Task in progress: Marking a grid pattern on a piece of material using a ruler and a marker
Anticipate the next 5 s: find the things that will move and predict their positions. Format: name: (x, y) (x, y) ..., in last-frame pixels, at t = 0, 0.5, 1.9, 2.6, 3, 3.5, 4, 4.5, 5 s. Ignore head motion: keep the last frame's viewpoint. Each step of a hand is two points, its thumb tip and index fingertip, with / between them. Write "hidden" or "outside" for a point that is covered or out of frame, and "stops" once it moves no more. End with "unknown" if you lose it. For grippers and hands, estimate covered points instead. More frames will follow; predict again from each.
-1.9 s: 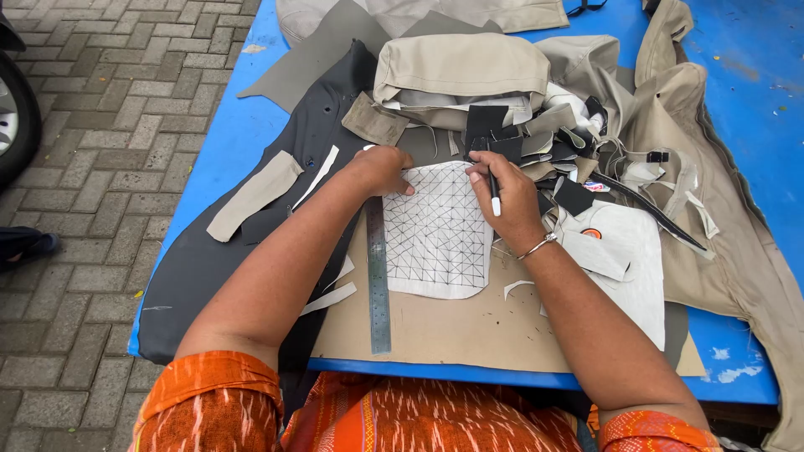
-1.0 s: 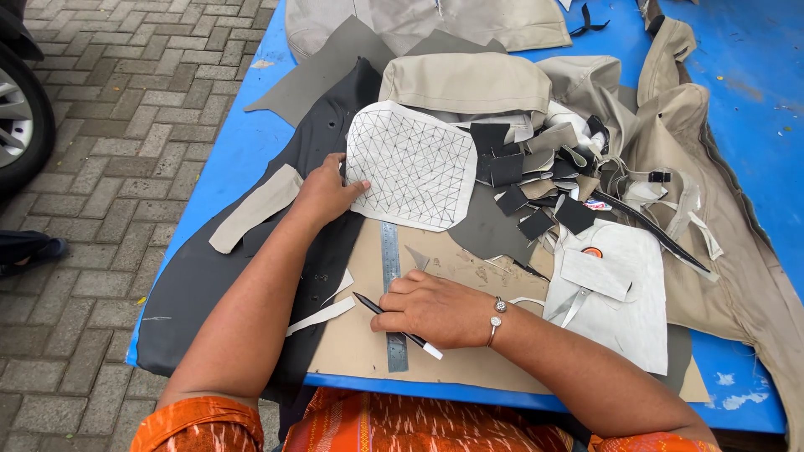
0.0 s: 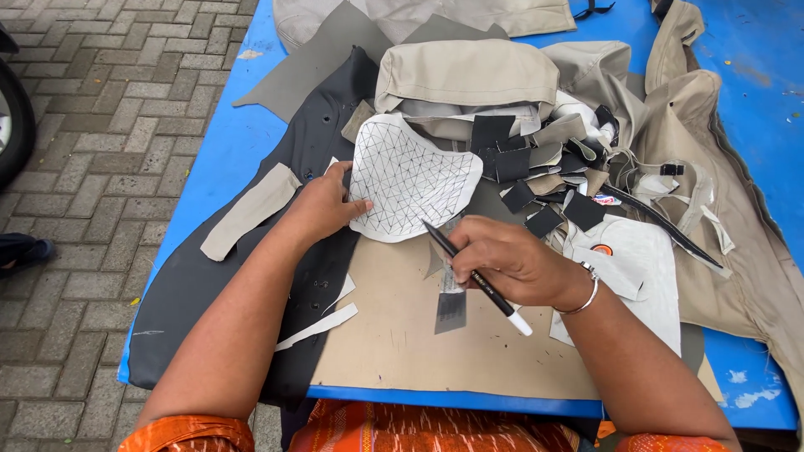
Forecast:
white material piece with grid pattern: (410, 180) (417, 212) (410, 222) stops
steel ruler: (454, 270) (655, 163) (432, 225) (425, 247) stops
black marker with white cap: (476, 277) (769, 162) (474, 208) (478, 213) (468, 217) (462, 220) (463, 222) (471, 221) (464, 226)
left hand: (366, 200)/(345, 164) (368, 232)/(354, 194) (449, 283)/(462, 259) (425, 253)/(416, 218) stops
right hand: (454, 276)/(458, 282) (747, 132)/(761, 127) (452, 219)/(462, 188) (449, 216)/(447, 208) (442, 218)/(441, 214) (439, 220)/(438, 215) (439, 221)/(438, 221) (445, 226)/(446, 227) (441, 227)/(440, 227)

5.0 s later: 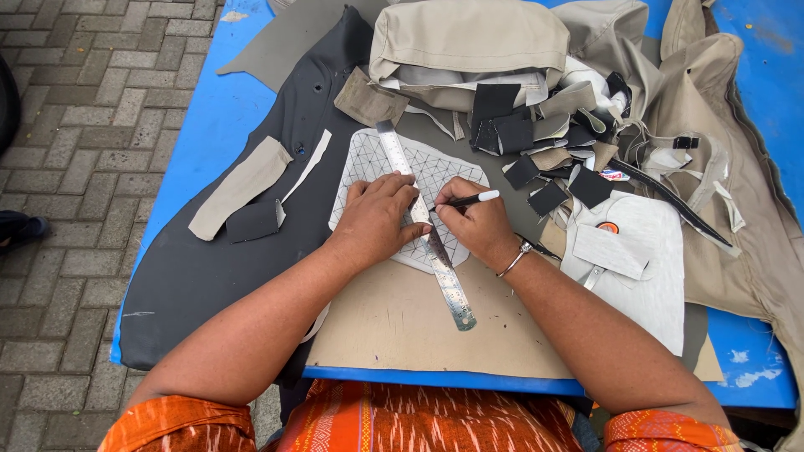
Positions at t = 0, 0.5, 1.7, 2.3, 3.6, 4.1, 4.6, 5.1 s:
black marker with white cap: (464, 202) (490, 182) (484, 195) (476, 197) (477, 206) (470, 207) (486, 207) (483, 204)
left hand: (427, 229)/(417, 195) (429, 228)/(419, 194) (435, 223)/(428, 187) (438, 220)/(431, 187) (433, 227)/(423, 194) (431, 228)/(424, 194) (432, 228)/(425, 194) (440, 226)/(433, 191)
right hand: (439, 204)/(438, 203) (460, 187)/(456, 185) (461, 195)/(461, 190) (457, 195)/(457, 189) (455, 203)/(455, 200) (452, 204)/(451, 200) (463, 206)/(463, 206) (463, 203)/(463, 202)

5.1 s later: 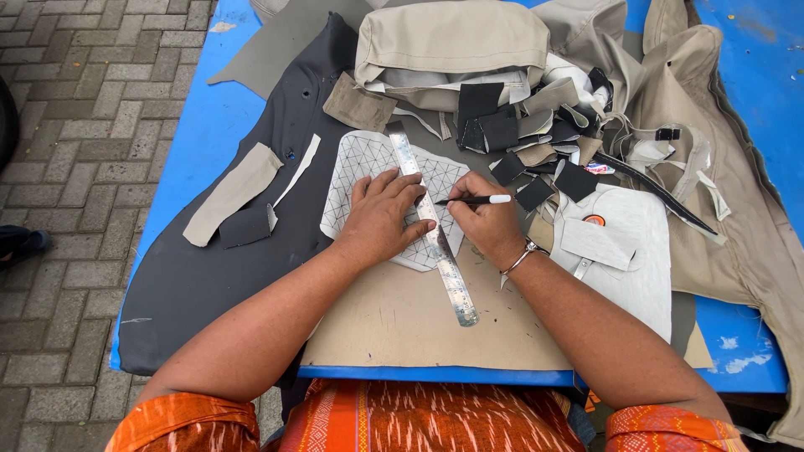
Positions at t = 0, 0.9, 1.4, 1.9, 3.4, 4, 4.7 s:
black marker with white cap: (472, 201) (480, 201) (467, 208) (465, 208) (485, 201) (471, 212) (492, 193)
right hand: (453, 201)/(452, 199) (458, 206)/(458, 208) (446, 209)/(446, 209) (445, 210)/(447, 210) (460, 208)/(461, 210) (451, 216)/(450, 219) (467, 198)/(468, 198)

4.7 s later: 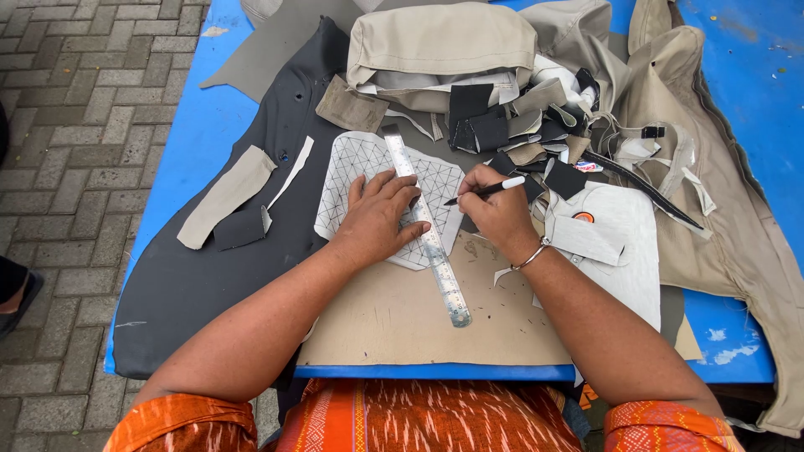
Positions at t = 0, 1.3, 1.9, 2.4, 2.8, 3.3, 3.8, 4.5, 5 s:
white material piece with grid pattern: (389, 200) (389, 200) (389, 200) (389, 200) (389, 200) (389, 200) (389, 200) (385, 213) (382, 214)
steel ruler: (425, 225) (434, 222) (444, 219) (444, 220) (445, 220) (443, 218) (438, 223) (456, 212) (420, 219)
black marker with white cap: (485, 191) (475, 201) (480, 190) (477, 192) (490, 188) (489, 182) (474, 193) (468, 198) (464, 192)
left hand: (425, 227)/(418, 193) (430, 221)/(423, 192) (439, 217)/(432, 189) (439, 216)/(433, 190) (440, 215)/(433, 190) (438, 213)/(432, 185) (430, 206)/(415, 173) (336, 177)/(325, 159) (406, 206)/(386, 169)
right hand: (461, 197)/(461, 196) (455, 207)/(457, 209) (460, 192)/(460, 189) (459, 191)/(457, 188) (469, 187)/(469, 186) (468, 181)/(470, 178) (458, 182)/(455, 177) (458, 216)/(452, 183) (444, 177)/(429, 173)

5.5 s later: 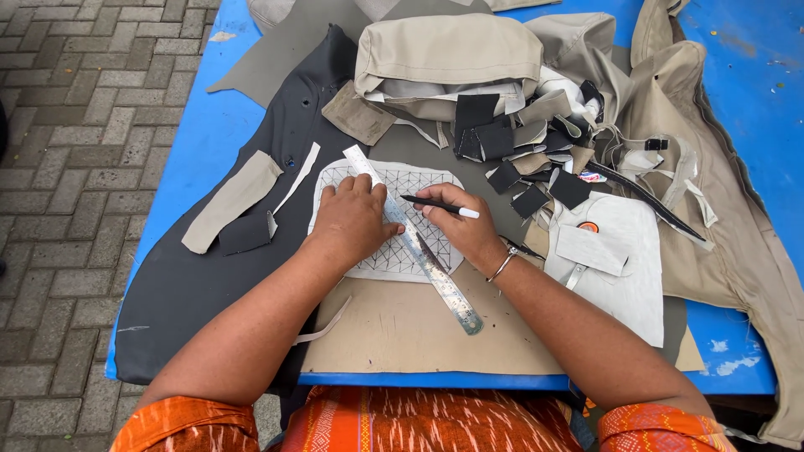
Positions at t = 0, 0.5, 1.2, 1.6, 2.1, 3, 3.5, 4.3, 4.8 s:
steel ruler: (412, 239) (412, 238) (413, 238) (412, 239) (426, 244) (388, 267) (375, 261) (383, 214) (363, 226)
black marker with white cap: (441, 206) (435, 208) (434, 207) (456, 206) (477, 196) (466, 197) (455, 199) (480, 196) (464, 194)
left hand: (399, 226)/(378, 196) (399, 227)/(377, 197) (401, 226)/(378, 198) (398, 226)/(378, 197) (412, 229)/(396, 194) (420, 245)/(417, 212) (414, 255)/(428, 217) (410, 222)/(437, 193) (441, 271)/(440, 240)
right hand: (424, 208)/(416, 195) (421, 210)/(413, 197) (421, 208)/(413, 198) (439, 207)/(432, 202) (461, 193)/(454, 187) (450, 190)/(443, 174) (452, 211)/(434, 185) (464, 192)/(455, 177) (451, 208)/(443, 188)

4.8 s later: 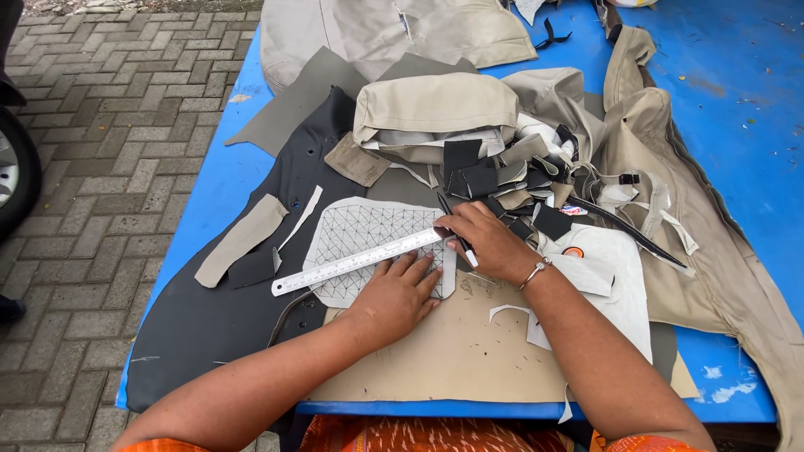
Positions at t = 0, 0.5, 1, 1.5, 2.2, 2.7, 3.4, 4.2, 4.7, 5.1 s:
steel ruler: (364, 260) (369, 260) (369, 263) (372, 268) (375, 278) stops
black marker with white cap: (457, 229) (462, 234) (462, 237) (459, 217) (463, 216) (460, 221) (456, 222) (455, 224) (485, 204) (471, 212)
left hand: (438, 301)/(437, 271) (425, 304)/(437, 291) (455, 308)/(426, 261) (464, 312)/(425, 261) stops
right hand: (446, 242)/(437, 223) (452, 245)/(442, 229) (456, 250)/(443, 232) (448, 211)/(438, 208) (441, 222)/(440, 212) (440, 229)/(439, 223) (438, 233)/(435, 228) (438, 230)/(438, 228) (465, 208)/(463, 207) (452, 220)/(451, 217)

